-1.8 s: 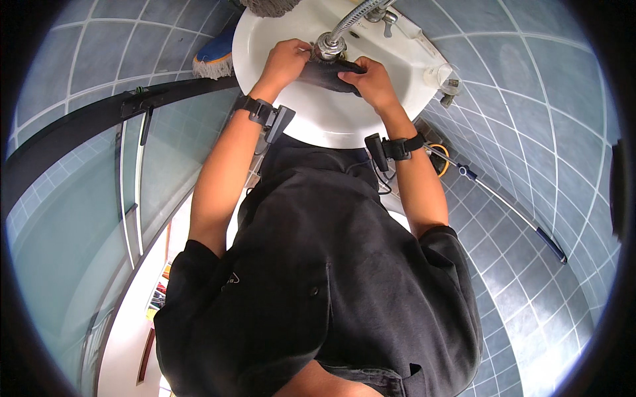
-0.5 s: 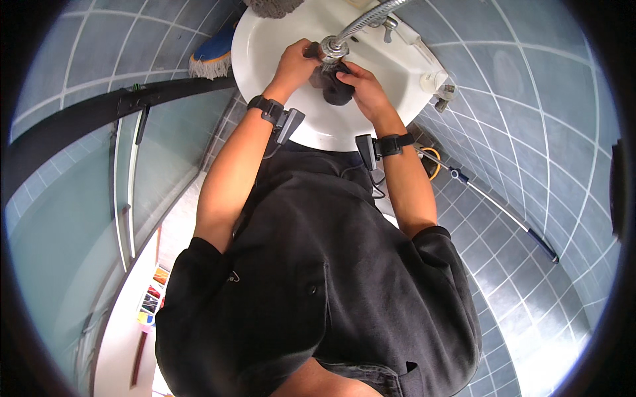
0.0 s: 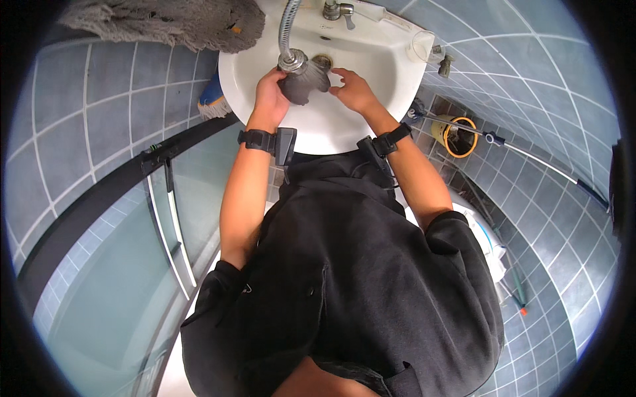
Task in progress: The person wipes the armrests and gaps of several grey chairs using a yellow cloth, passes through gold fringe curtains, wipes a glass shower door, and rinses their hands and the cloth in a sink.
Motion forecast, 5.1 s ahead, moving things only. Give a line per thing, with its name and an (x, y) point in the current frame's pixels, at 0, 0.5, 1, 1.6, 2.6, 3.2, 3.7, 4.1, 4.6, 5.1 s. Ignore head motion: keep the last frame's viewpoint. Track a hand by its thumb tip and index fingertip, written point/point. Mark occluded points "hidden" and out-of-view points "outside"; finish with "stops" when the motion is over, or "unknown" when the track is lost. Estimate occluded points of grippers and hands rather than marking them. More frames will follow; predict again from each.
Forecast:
yellow and dark grey cloth: (303, 84) (293, 80) (288, 81) (305, 81) (311, 81) (303, 97) (300, 103) (299, 94) (306, 90) (310, 75)
left hand: (282, 71)/(291, 62) (275, 68)/(287, 58) (267, 77)/(274, 68) (282, 69)/(300, 65) (315, 79)/(308, 69) (296, 78)/(306, 88) (293, 81)/(302, 90) (290, 82)/(301, 83) (302, 67)/(308, 69) (294, 77)/(292, 70)
right hand: (328, 91)/(332, 72) (292, 95)/(303, 58) (309, 77)/(311, 66) (308, 78)/(312, 67) (316, 59)/(307, 63) (302, 65)/(304, 81) (303, 65)/(304, 81) (300, 71)/(298, 78) (313, 63)/(311, 59) (319, 78)/(317, 74)

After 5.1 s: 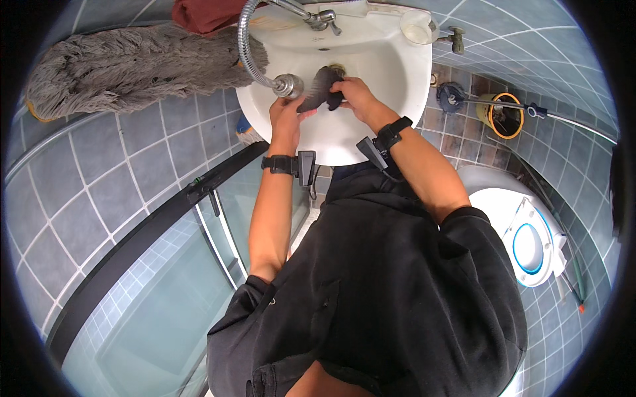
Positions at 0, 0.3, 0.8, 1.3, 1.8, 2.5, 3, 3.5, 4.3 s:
yellow and dark grey cloth: (322, 88) (307, 98) (297, 109) (323, 96) (335, 102) (320, 102) (319, 107) (320, 110) (303, 102)
left hand: (305, 95)/(303, 89) (278, 103)/(284, 99) (269, 110)/(274, 106) (307, 101)/(308, 94) (315, 105)/(314, 95) (307, 95)/(310, 89) (305, 103)/(306, 102) (293, 91)/(298, 90) (282, 94)/(290, 93)
right hand: (331, 89)/(331, 85) (335, 86)/(335, 75) (313, 116)/(315, 102) (318, 87)/(315, 85) (321, 94)/(324, 95) (329, 99)/(335, 88) (320, 85)/(329, 87) (323, 94)/(332, 96) (319, 85)/(320, 86)

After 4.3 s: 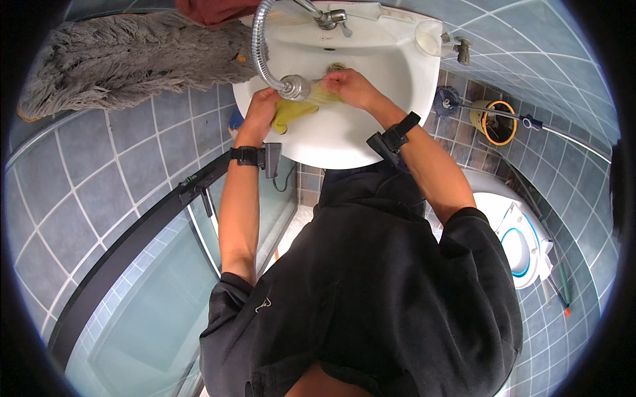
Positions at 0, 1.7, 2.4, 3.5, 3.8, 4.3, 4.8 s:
yellow and dark grey cloth: (303, 102) (327, 98) (322, 105) (323, 118) (323, 121) (319, 108) (325, 110)
left hand: (282, 92)/(290, 92) (296, 82)/(312, 77) (310, 90)/(312, 85) (310, 86)/(321, 81) (311, 90)/(319, 85) (297, 94)/(308, 90) (308, 88)/(327, 89)
right hand: (321, 86)/(322, 86) (331, 95)/(330, 90) (320, 93)/(318, 85) (310, 92)/(314, 89) (315, 98)/(321, 92) (319, 88)/(313, 91) (329, 84)/(324, 72)

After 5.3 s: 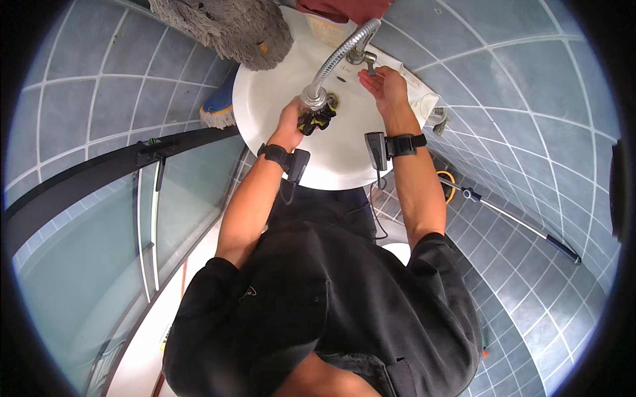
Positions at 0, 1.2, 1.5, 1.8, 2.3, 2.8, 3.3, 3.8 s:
yellow and dark grey cloth: (316, 117) (311, 143) (332, 130) (353, 129) (365, 107) (360, 99) (361, 112) (360, 126)
left hand: (302, 97)/(314, 99) (305, 108)/(318, 124) (302, 102)/(321, 118) (321, 120)/(328, 128) (379, 125)/(370, 85) (349, 110)/(363, 86) (346, 122)/(349, 91) (353, 139)/(362, 88)
right hand: (380, 68)/(375, 70) (327, 126)/(325, 119) (366, 112)/(364, 115) (374, 116)/(370, 117) (372, 118)/(373, 112) (393, 115)/(385, 110) (375, 103)/(372, 96) (366, 104)/(356, 106)

